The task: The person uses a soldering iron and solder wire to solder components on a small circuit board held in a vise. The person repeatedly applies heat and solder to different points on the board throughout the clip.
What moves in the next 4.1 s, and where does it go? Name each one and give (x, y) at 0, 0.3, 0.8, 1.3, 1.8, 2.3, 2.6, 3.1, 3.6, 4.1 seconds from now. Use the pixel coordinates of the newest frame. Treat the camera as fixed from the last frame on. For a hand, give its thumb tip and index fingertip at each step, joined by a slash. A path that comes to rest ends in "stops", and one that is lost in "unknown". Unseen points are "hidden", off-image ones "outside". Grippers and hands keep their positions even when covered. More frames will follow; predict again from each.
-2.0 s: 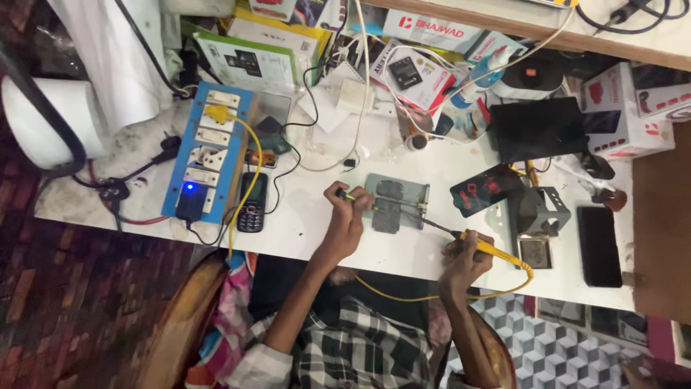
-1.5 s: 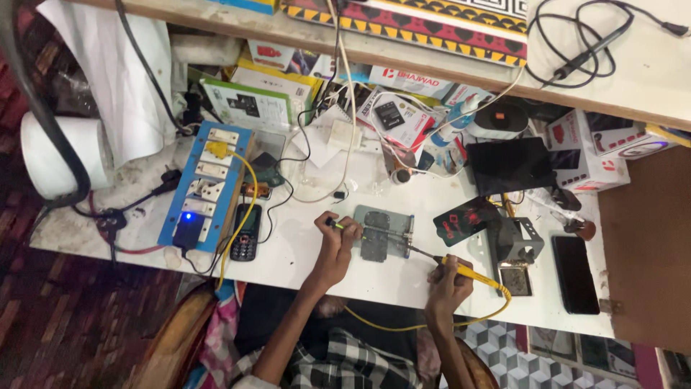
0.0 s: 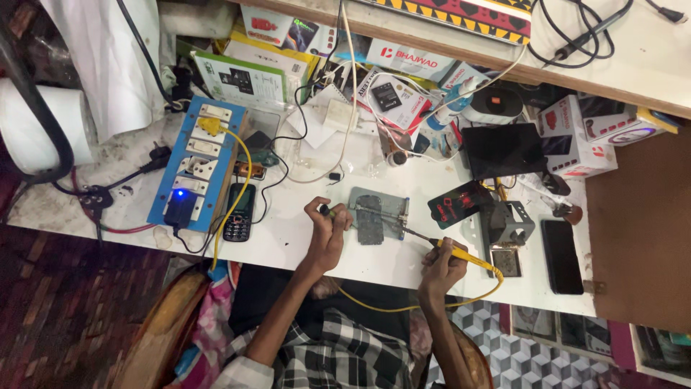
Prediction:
thin green and black handled tool: (333, 214) (332, 213) (329, 218) hidden hidden hidden hidden hidden (350, 221) (331, 210)
left hand: (343, 212)/(332, 207) (342, 211)/(333, 209) (324, 208)/(321, 196) (346, 233)/(338, 213) (350, 229)/(343, 204) (371, 256)/(350, 214) (368, 249)/(361, 216) (365, 248)/(356, 231) (357, 217)/(351, 195) (332, 200)/(325, 183)

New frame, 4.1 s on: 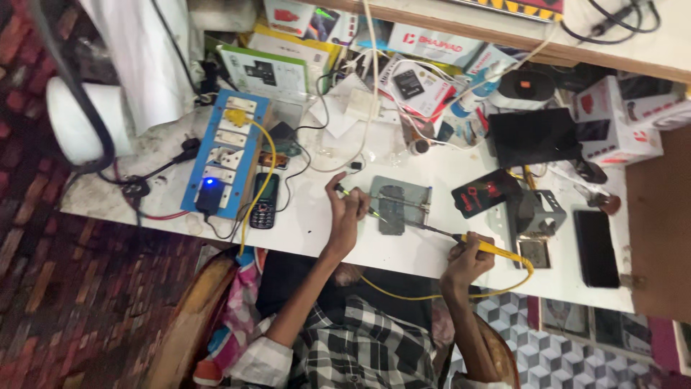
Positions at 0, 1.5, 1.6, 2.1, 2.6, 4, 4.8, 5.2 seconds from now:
thin green and black handled tool: (353, 200) (361, 199) (361, 199) (363, 196) (352, 197) (363, 207) stops
left hand: (354, 190)/(347, 173) (369, 197)/(365, 187) (370, 197)/(364, 186) (371, 196)/(365, 179) (362, 195)/(353, 178) (371, 206)/(364, 193) stops
right hand: (474, 233)/(471, 237) (474, 236)/(472, 244) (474, 236)/(472, 244) (478, 237)/(475, 245) (476, 239)/(474, 248) (471, 241)/(470, 246) (487, 240)/(491, 243) (485, 238)/(489, 243)

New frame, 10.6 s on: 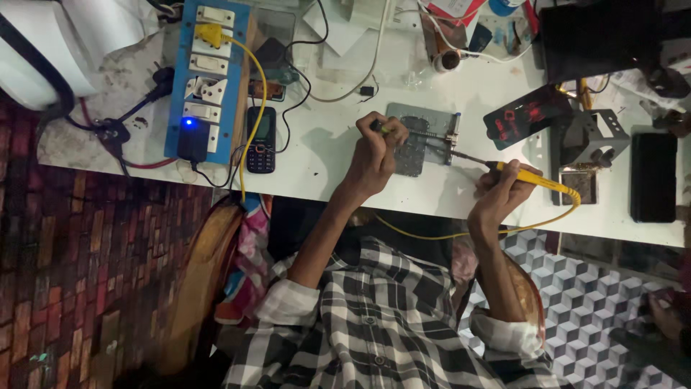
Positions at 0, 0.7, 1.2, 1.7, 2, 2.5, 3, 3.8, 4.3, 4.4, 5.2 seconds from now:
yellow soldering iron: (518, 173) (520, 178) (550, 192) (541, 186) (546, 196) (528, 195) (515, 190) (513, 183) (513, 180) (515, 180) (508, 175)
left hand: (394, 130)/(384, 124) (393, 131)/(381, 129) (393, 132)/(381, 127) (389, 136)/(380, 131) (387, 137)/(379, 133) (392, 140)/(382, 138) (394, 143)/(396, 140) (389, 139)/(380, 138) (393, 137)/(383, 135) (396, 139)/(399, 141) (387, 134)/(377, 131)
right hand: (517, 163)/(515, 167) (520, 164)/(520, 169) (555, 177)/(540, 181) (541, 178)/(535, 171) (545, 184)/(538, 183) (531, 181)/(514, 188) (516, 176)/(507, 182) (513, 170)/(510, 173) (513, 167)/(506, 171) (515, 165)/(507, 171) (507, 164)/(502, 169)

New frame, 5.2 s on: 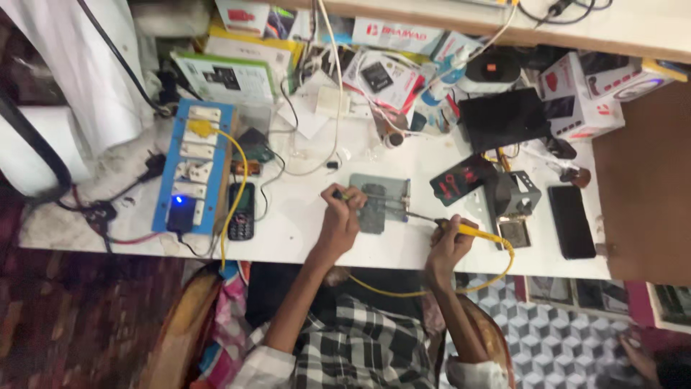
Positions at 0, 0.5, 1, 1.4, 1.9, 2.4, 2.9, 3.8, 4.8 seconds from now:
yellow soldering iron: (461, 228) (462, 230) (463, 231) (467, 230) (492, 241) (484, 239) (480, 232) (469, 231) (469, 230)
right hand: (459, 219)/(455, 223) (459, 219)/(456, 224) (463, 220)/(458, 223) (466, 222)/(460, 227) (488, 226)/(482, 228) (483, 228)/(473, 230) (479, 223)/(472, 226) (465, 221)/(458, 222) (466, 220)/(459, 223)

